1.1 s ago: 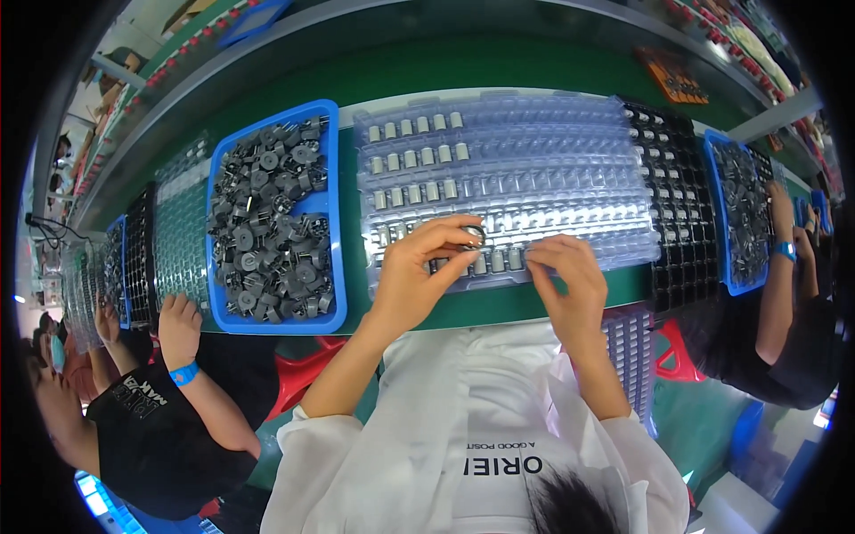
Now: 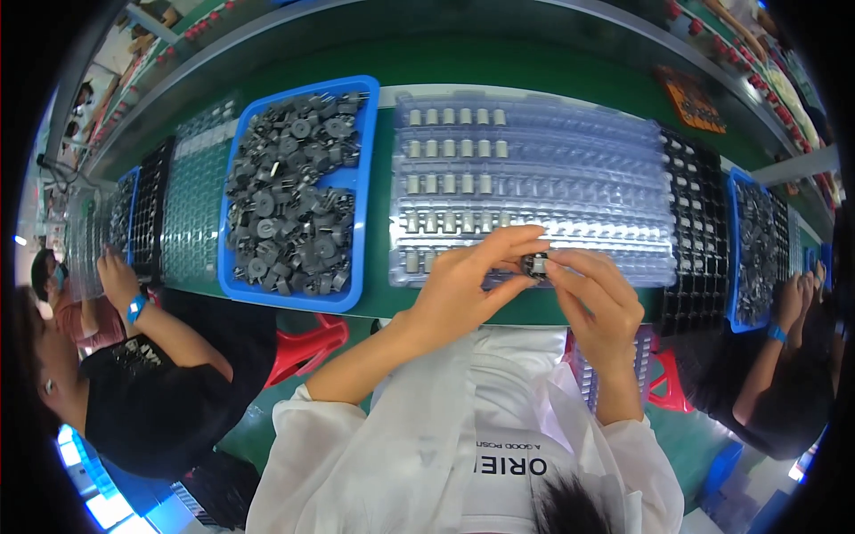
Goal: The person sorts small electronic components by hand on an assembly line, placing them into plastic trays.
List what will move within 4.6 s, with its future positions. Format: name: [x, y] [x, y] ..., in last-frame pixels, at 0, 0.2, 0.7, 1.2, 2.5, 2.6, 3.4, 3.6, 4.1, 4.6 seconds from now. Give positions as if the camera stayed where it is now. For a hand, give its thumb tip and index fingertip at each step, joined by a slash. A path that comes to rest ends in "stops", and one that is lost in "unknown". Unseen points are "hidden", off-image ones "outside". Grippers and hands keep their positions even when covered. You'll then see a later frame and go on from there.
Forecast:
grey round plastic housing: [532, 264] [536, 270] [666, 271] [683, 286] hidden hidden hidden hidden hidden hidden
small silver motor: [540, 264] [543, 271] [668, 273] [685, 288] hidden hidden hidden hidden hidden hidden
grey round plastic housing: hidden hidden hidden [366, 179] [543, 262] [546, 266] [566, 283] [619, 282] [676, 281] hidden
small silver motor: hidden hidden hidden hidden [558, 266] [556, 268] [572, 284] [624, 284] [679, 283] hidden
grey round plastic housing: hidden hidden hidden hidden hidden hidden hidden hidden [323, 152] [491, 233]
left hand: [528, 284]/[536, 224] [491, 267]/[507, 223] [303, 173]/[309, 156] [365, 191]/[370, 159] [533, 282]/[543, 227] [535, 284]/[547, 228] [351, 181]/[349, 160] [331, 193]/[333, 177] [320, 158]/[319, 135] [488, 249]/[497, 224]
right hand: [556, 279]/[555, 269] [551, 290]/[557, 271] [661, 286]/[671, 273] [688, 300]/[690, 285] [573, 282]/[574, 266] [571, 282]/[571, 267] [569, 302]/[581, 284] [623, 300]/[636, 285] [673, 301]/[677, 287] [529, 279]/[532, 255]

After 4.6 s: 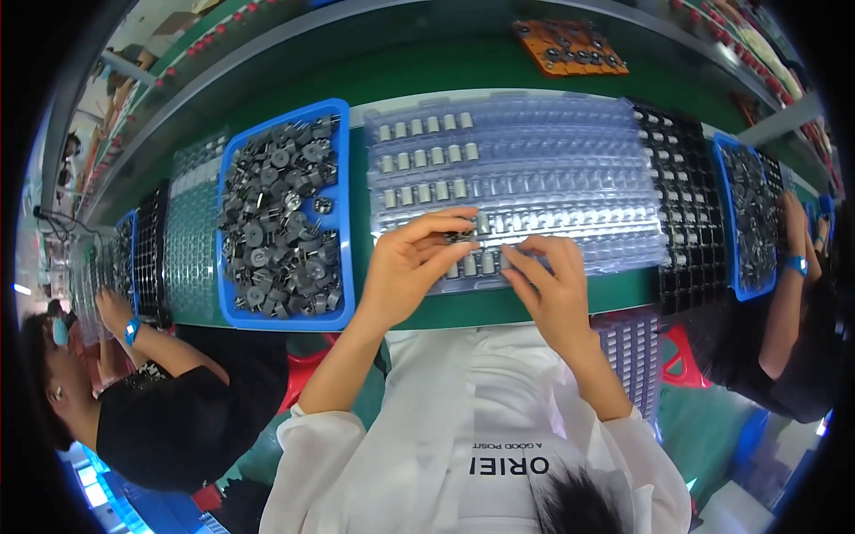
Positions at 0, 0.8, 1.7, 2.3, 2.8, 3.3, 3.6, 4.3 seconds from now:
grey round plastic housing: [464, 235] [513, 254] [517, 265] [545, 268] [699, 264] hidden hidden hidden
small silver motor: [506, 259] [535, 257] [527, 264] [551, 267] [703, 266] hidden hidden hidden
orange component tray: [570, 48] [570, 48] [570, 48] [570, 48] [570, 48] [570, 48] [570, 48] [467, 45]
left hand: [463, 251]/[469, 224] [509, 276]/[513, 232] [514, 287]/[520, 241] [360, 211]/[363, 187] [313, 226]/[314, 208] [322, 228]/[323, 209] [327, 221]/[326, 201] [317, 227]/[306, 202]
right hand: [512, 274]/[510, 250] [549, 273]/[546, 255] [547, 274]/[541, 262] [543, 285]/[546, 265] [697, 277]/[703, 264] [697, 271]/[695, 259] [575, 101]/[561, 86] [466, 47]/[468, 42]

